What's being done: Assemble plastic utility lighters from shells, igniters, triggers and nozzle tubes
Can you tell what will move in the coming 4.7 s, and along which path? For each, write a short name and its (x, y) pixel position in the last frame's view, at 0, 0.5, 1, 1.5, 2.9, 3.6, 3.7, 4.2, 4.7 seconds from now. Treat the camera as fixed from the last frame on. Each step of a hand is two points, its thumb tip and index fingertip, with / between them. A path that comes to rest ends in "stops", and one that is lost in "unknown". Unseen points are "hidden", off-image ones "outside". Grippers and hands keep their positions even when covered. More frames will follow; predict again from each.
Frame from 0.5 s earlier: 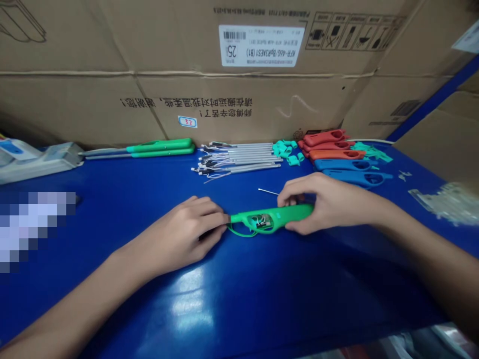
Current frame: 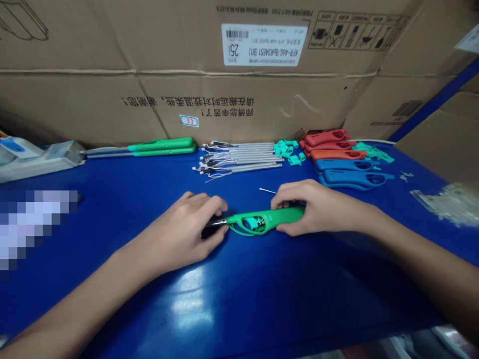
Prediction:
green lighter body with metal nozzle: (259, 224) (259, 225) (257, 223) (257, 223) (253, 223) (249, 216) (249, 213) (258, 214) (252, 218)
green lighter shell half: (271, 217) (269, 218) (265, 219) (265, 219) (259, 221) (256, 213) (256, 211) (265, 212) (260, 219)
left hand: (223, 226)/(223, 219) (226, 222)/(231, 219) (219, 224)/(224, 223) (221, 224)/(224, 225) (233, 230)/(231, 225) (232, 232)/(226, 222) (229, 229)/(218, 224) (223, 222)/(227, 209) (225, 216)/(224, 214)
right hand: (281, 227)/(277, 217) (278, 228)/(272, 217) (271, 229)/(263, 217) (268, 231)/(262, 217) (260, 230)/(260, 224) (266, 217)/(259, 212) (266, 216)/(260, 211) (263, 198)/(263, 203) (257, 230)/(253, 220)

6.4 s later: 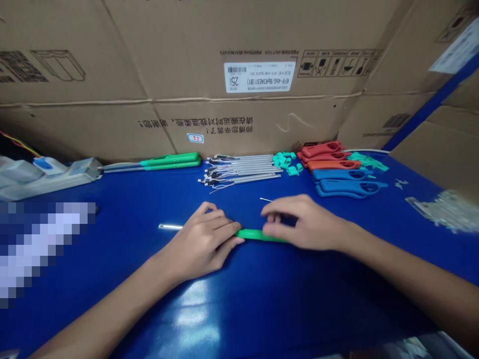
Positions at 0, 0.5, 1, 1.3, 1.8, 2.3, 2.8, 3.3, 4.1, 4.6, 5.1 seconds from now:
green lighter body with metal nozzle: (256, 235) (271, 245) (271, 247) (272, 251) (268, 252) (267, 249) (270, 215) (271, 215) (270, 221) stops
green lighter shell half: (261, 235) (281, 245) (281, 248) (280, 250) (274, 255) (274, 249) (277, 217) (279, 217) (278, 224) stops
small teal plastic collar: hidden hidden (283, 190) (272, 197) (249, 224) (222, 207) (184, 190) (193, 194) (198, 204) (197, 208) (200, 209)
left hand: (242, 237)/(245, 231) (248, 253)/(253, 239) (245, 252)/(254, 239) (247, 259)/(251, 240) (248, 242)/(246, 227) (219, 213)/(219, 209) (185, 192)/(183, 193) (194, 196)/(194, 193) (202, 208)/(201, 204) (202, 211)/(198, 212) (203, 212)/(202, 215)
right hand: (264, 225)/(264, 218) (283, 183)/(286, 174) (289, 191)/(279, 189) (280, 196)/(271, 194) (261, 232)/(253, 235) (258, 268)/(244, 235) (269, 224)/(264, 216) (268, 225)/(263, 216) (267, 231)/(263, 223) (266, 237)/(262, 223) (266, 237)/(264, 226)

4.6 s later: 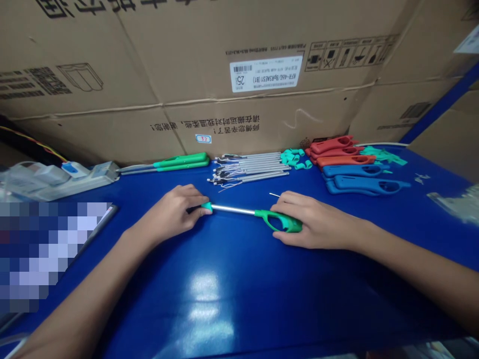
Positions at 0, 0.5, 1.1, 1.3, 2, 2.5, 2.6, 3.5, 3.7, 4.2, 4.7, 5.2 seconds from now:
green lighter body with metal nozzle: (279, 220) (280, 221) (273, 227) (271, 227) (271, 234) (270, 242) (271, 245) (273, 219) (271, 217) (274, 225) (274, 234) (267, 223)
green lighter shell half: (288, 222) (289, 223) (282, 229) (280, 229) (279, 236) (278, 245) (280, 248) (281, 216) (279, 214) (281, 224) (281, 235) (274, 224)
small teal plastic collar: (207, 206) (210, 208) (229, 218) (231, 219) (244, 226) (248, 234) (250, 238) (238, 217) (235, 215) (241, 224) (242, 233) (240, 220)
left hand: (212, 209)/(208, 210) (213, 210)/(212, 213) (227, 218)/(227, 216) (236, 223)/(234, 219) (247, 231)/(241, 228) (254, 239)/(242, 240) (254, 239)/(242, 243) (241, 225)/(241, 213) (240, 221)/(235, 220) (239, 226)/(230, 232) (235, 236)/(236, 245) (238, 223)/(236, 224)
right hand: (276, 234)/(272, 221) (276, 234)/(274, 223) (273, 240)/(267, 231) (270, 243)/(262, 229) (268, 250)/(259, 234) (268, 259)/(260, 245) (270, 259)/(263, 247) (276, 225)/(272, 213) (274, 221)/(271, 212) (275, 216)/(274, 216) (272, 230)/(274, 227) (266, 223)/(267, 220)

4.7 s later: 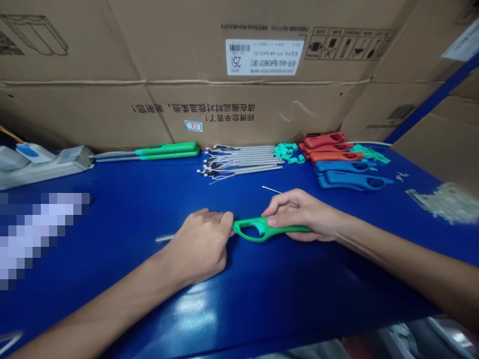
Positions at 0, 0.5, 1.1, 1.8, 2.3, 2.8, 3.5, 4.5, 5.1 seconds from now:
green lighter body with metal nozzle: (266, 227) (260, 217) (255, 220) (255, 220) (255, 227) stops
green lighter shell half: (274, 228) (267, 218) (264, 224) (272, 225) (263, 229) stops
small teal plastic collar: (234, 226) (232, 213) (229, 209) (228, 210) hidden hidden hidden hidden hidden
left hand: (226, 230)/(227, 239) (229, 217)/(227, 218) (229, 211)/(232, 210) (228, 212)/(232, 210) (251, 240)/(231, 218) (251, 228)/(224, 225) (253, 237)/(230, 227) (254, 232)/(227, 227) (250, 231)/(229, 227)
right hand: (266, 224)/(267, 220) (260, 216)/(260, 213) (272, 247)/(245, 215) (274, 265)/(269, 243) (262, 243)/(262, 223) (264, 237)/(257, 220) (267, 243)/(256, 220) (264, 242)/(256, 221) (265, 244)/(248, 220)

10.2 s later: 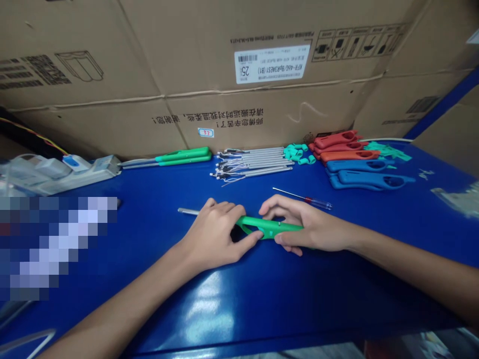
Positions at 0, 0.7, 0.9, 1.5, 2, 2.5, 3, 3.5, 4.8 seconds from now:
green lighter body with metal nozzle: (266, 227) (264, 230) (263, 243) stops
green lighter shell half: (274, 229) (273, 232) (273, 242) stops
small teal plastic collar: hidden (230, 222) (227, 244) stops
left hand: (259, 232)/(242, 228) (209, 183)/(212, 177) (214, 182)/(217, 175) (219, 186)/(212, 181) stops
right hand: (271, 242)/(263, 216) (272, 244)/(266, 221) (275, 256)/(262, 230) (280, 258)/(269, 239) stops

